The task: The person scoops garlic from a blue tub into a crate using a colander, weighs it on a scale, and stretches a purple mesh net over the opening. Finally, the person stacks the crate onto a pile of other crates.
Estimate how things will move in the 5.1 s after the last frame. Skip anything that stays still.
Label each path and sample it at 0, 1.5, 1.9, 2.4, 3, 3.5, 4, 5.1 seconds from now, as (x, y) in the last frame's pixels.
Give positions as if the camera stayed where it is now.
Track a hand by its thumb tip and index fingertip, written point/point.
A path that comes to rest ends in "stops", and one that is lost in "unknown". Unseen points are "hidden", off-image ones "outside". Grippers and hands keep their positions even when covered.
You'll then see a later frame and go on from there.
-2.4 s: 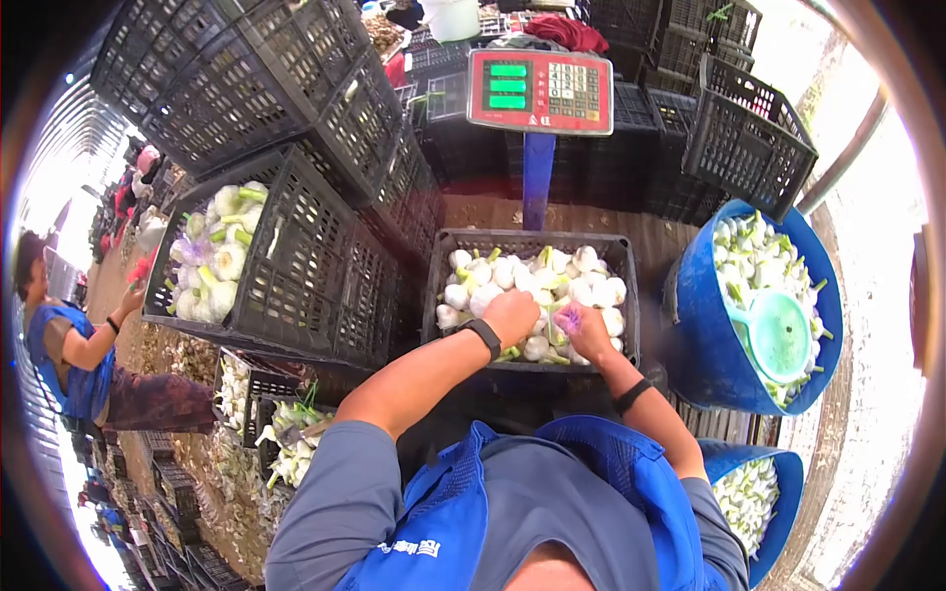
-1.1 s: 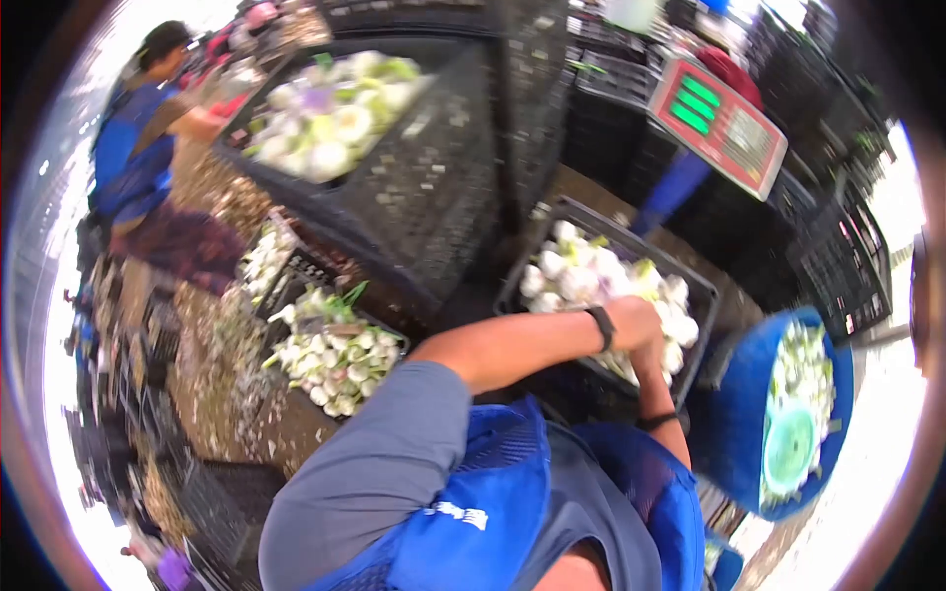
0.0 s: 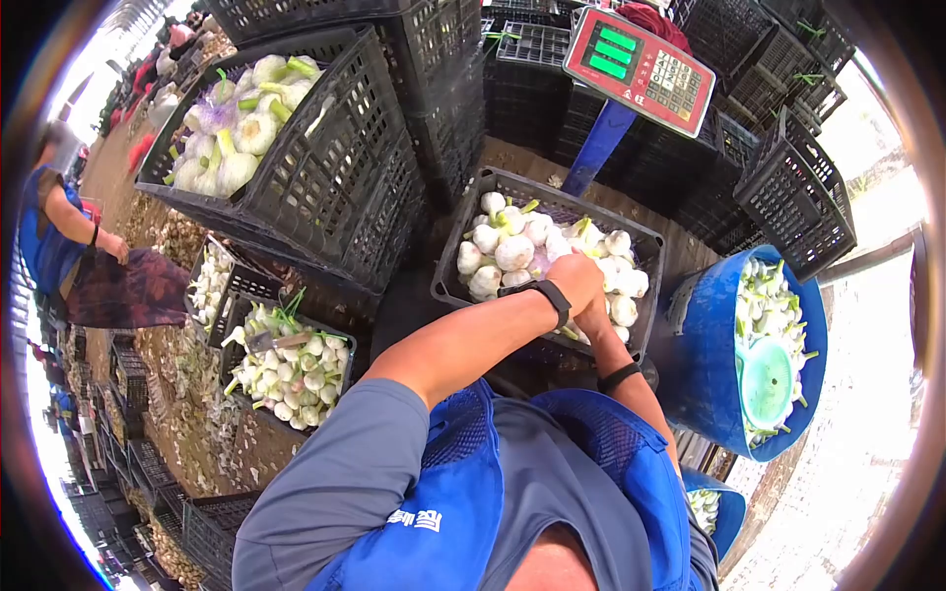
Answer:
purple mesh net around garlic: (550, 257) (580, 277) (588, 278) (587, 275) (585, 273) (593, 282) (595, 281) (567, 254)
thin green tie: hidden (569, 284) (578, 273) (589, 268) (628, 374) hidden hidden hidden
left hand: (584, 283)/(584, 279) (576, 282)/(601, 265) (580, 297)/(614, 270) (589, 300)/(615, 280) (606, 277)/(608, 273) (585, 285)/(610, 258) (588, 275)/(589, 269) (584, 279)/(581, 276)
right hand: (554, 277)/(560, 257) (588, 287)/(602, 280) (578, 282)/(582, 289) (585, 288)/(592, 283) (644, 324)/(639, 324) (609, 262)/(610, 262) (611, 287)/(614, 285) (550, 274)/(538, 267)

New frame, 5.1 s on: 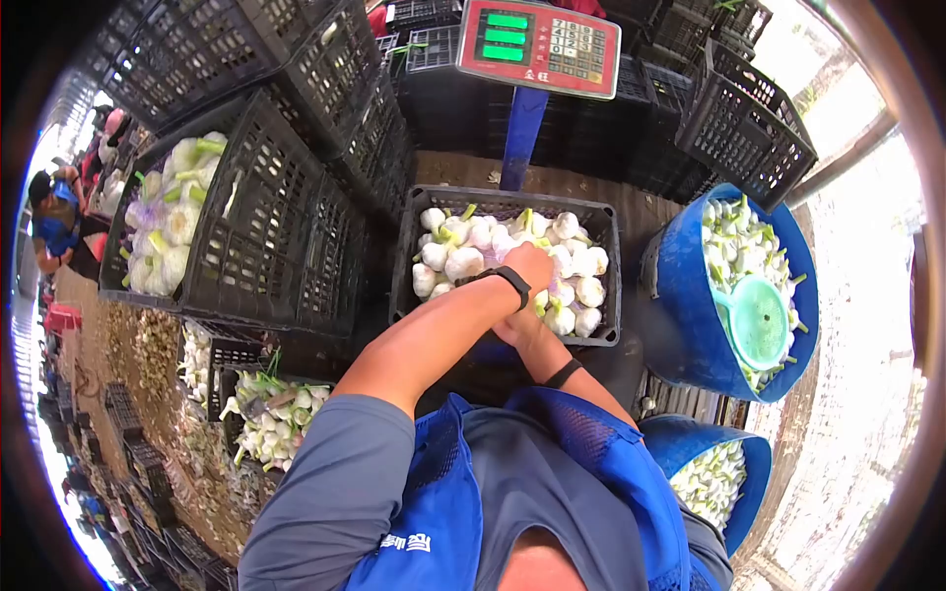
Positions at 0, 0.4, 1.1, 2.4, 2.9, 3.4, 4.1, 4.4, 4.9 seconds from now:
purple mesh net around garlic: (510, 254) (513, 244) (545, 259) (528, 263) (528, 265) (525, 266) (530, 271) stops
thin green tie: hidden hidden (541, 244) (529, 271) (529, 261) (528, 261) hidden hidden hidden
left hand: (536, 273)/(533, 270) (543, 274)/(543, 272) (540, 279)/(544, 273) (534, 288)/(547, 285) (530, 271)/(527, 275) (527, 266)/(521, 278) (516, 277)/(514, 279) (513, 280)/(514, 279) (522, 281)/(516, 287)
right hand: (495, 280)/(483, 275) (549, 252)/(551, 249) (554, 239)/(557, 244) (540, 278)/(542, 277) (539, 264)/(535, 270) (535, 281)/(537, 271) (534, 281)/(532, 276) stops

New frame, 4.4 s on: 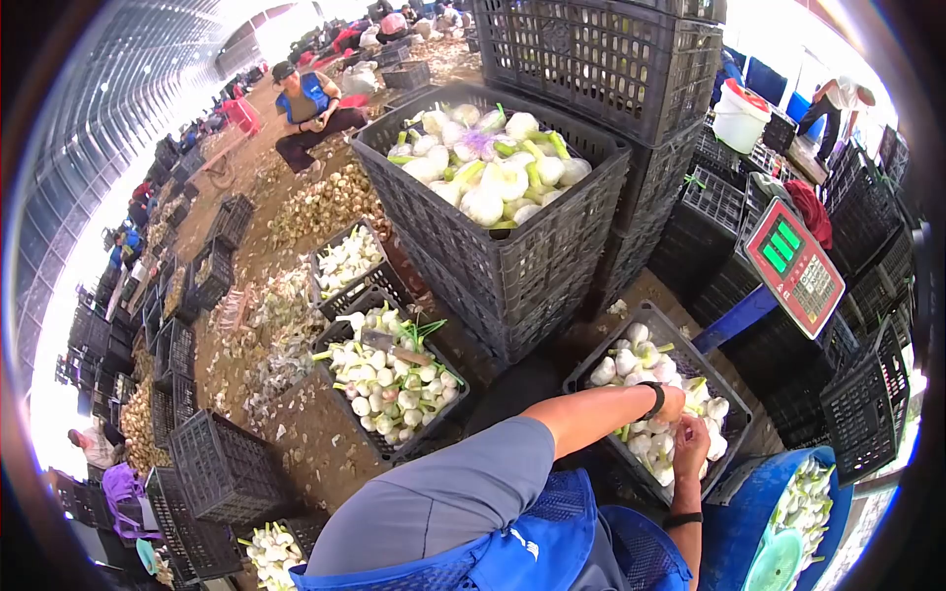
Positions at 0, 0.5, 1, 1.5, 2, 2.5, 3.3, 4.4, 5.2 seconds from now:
black crate filled with garlic: (659, 403) (659, 403) (659, 403) (659, 403) (659, 403) (662, 408) (654, 410) (710, 573) (422, 1)
purple mesh net around garlic: (674, 423) (675, 427) (675, 427) (678, 431) (679, 431) (678, 434) (677, 439) hidden outside
thin green tie: hidden hidden hidden hidden (681, 424) (664, 411) (662, 408) outside outside
left hand: (659, 420)/(658, 420) (671, 426)/(663, 427) (672, 421)/(669, 425) (680, 418)/(676, 422) (664, 404)/(664, 397) (612, 384)/(610, 346) (580, 376)/(583, 363) (507, 493)/(541, 441) outside
right hand: (681, 429)/(683, 420) (681, 428)/(680, 423) (681, 426)/(681, 427) (692, 422)/(690, 425) (703, 433)/(707, 434) (735, 455)/(743, 457) (732, 437)/(722, 454) unknown

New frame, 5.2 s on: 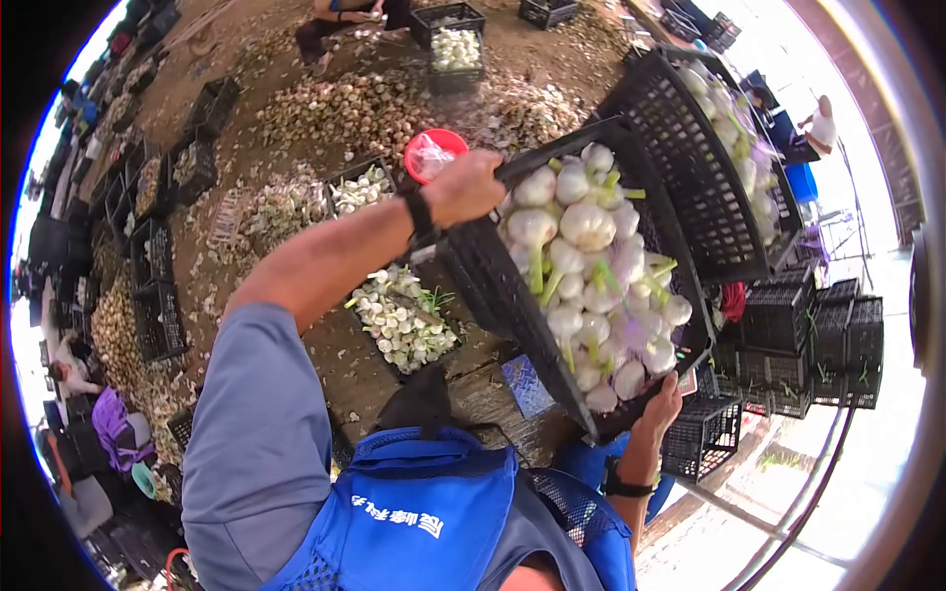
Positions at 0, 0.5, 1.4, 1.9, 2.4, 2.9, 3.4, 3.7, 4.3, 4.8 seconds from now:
black crate filled with garlic: (579, 278) (547, 228) (545, 239) (553, 223) (540, 242) stops
purple mesh net around garlic: (627, 322) (586, 241) (588, 244) (604, 228) (576, 249) stops
thin green tie: (606, 278) (559, 201) (560, 209) hidden hidden hidden hidden hidden hidden hidden
empty black plastic crate: (237, 408) (237, 408) (237, 408) (237, 408) (237, 408) (237, 408) (257, 382) (288, 380) (385, 334) (407, 313)
left hand: (495, 194)/(503, 186) (477, 142)/(482, 130) (482, 150)/(478, 141) (369, 449)/(365, 450) (331, 510)/(333, 508) (237, 441)/(231, 446) (250, 399)/(251, 403) (280, 417)/(278, 416) (371, 450)/(366, 432) (348, 496)/(345, 487)
right hand: (675, 373)/(658, 374) (641, 300)/(625, 309) (640, 302)/(636, 303) (649, 284)/(648, 287) (643, 331)/(654, 316) (431, 445)/(438, 443) (348, 472)/(355, 474) (279, 416)/(310, 405) (422, 378)/(435, 370) (447, 421)/(451, 421)

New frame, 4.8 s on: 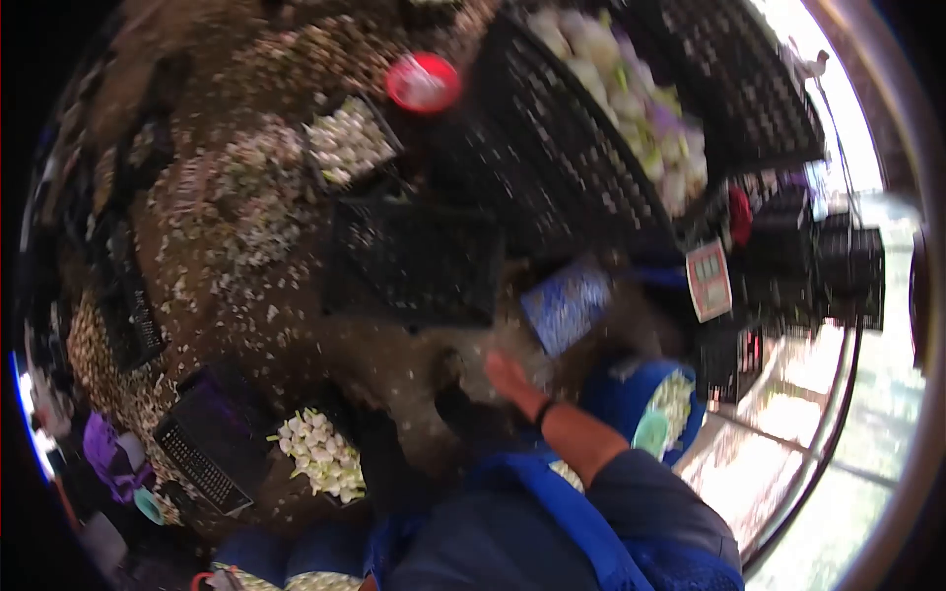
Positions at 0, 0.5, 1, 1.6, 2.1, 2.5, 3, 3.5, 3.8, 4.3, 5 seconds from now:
empty black plastic crate: (207, 455) (207, 455) (207, 455) (207, 455) (202, 439) (199, 422) stops
black crate holding purple nets: (229, 411) (229, 411) (229, 411) (229, 411) (218, 362) (220, 336) stops
single purple mesh net: hidden hidden hidden hidden hidden hidden (223, 379) (222, 379) (224, 380) (247, 449) (294, 433)
left hand: (377, 482)/(370, 472) (375, 551)/(374, 545) (300, 533)/(300, 528) (207, 453)/(196, 457) (198, 452)/(197, 453) (182, 434)/(184, 438) (189, 408)/(189, 409) (193, 422)/(186, 421) (194, 437)/(182, 440) (225, 428)/(228, 427) (200, 396)/(202, 393)
right hand: (487, 364)/(489, 364) (423, 411)/(426, 415) (274, 388)/(275, 387) (212, 386)/(220, 383) (216, 354)/(220, 354) (221, 329)/(228, 323) (228, 382)/(229, 374) (225, 379)/(230, 378) (241, 391)/(242, 392) (293, 478)/(297, 472) (486, 466)/(484, 464)

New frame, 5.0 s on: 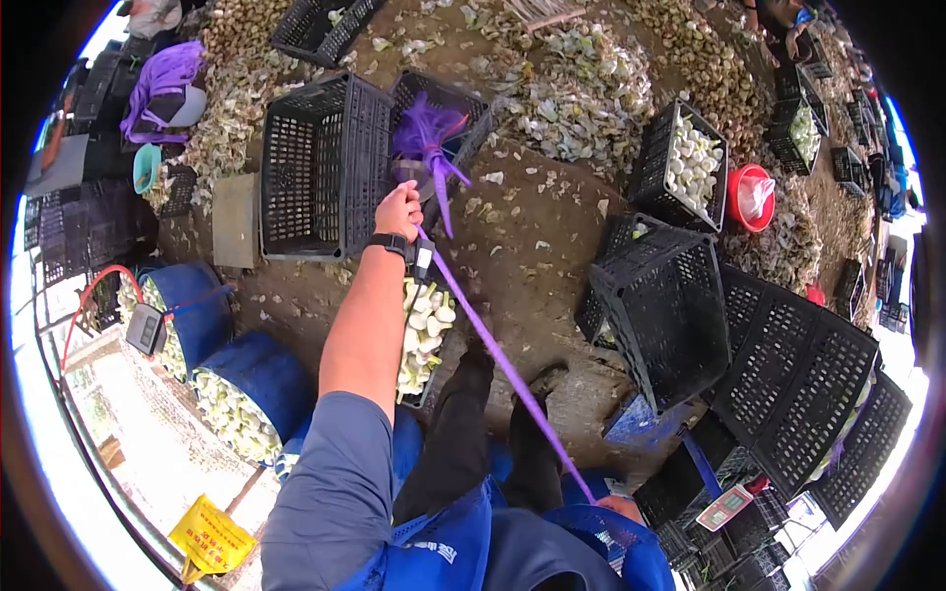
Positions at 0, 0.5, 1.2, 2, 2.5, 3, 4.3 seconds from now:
single purple mesh net: (500, 359) (701, 392) (738, 426) (766, 459) (747, 461) (745, 485) (765, 414)
left hand: (404, 184)/(410, 186) (669, 372)/(676, 379) (724, 434)/(722, 428) (771, 446)/(765, 451) (756, 445)/(759, 445) (758, 473)/(753, 469) (768, 414)/(764, 412)
right hand: (596, 515)/(594, 511) (725, 453)/(719, 456) (722, 446)/(713, 443) (765, 466)/(767, 456) (736, 477)/(735, 475) (747, 496)/(738, 493) (759, 428)/(754, 419)

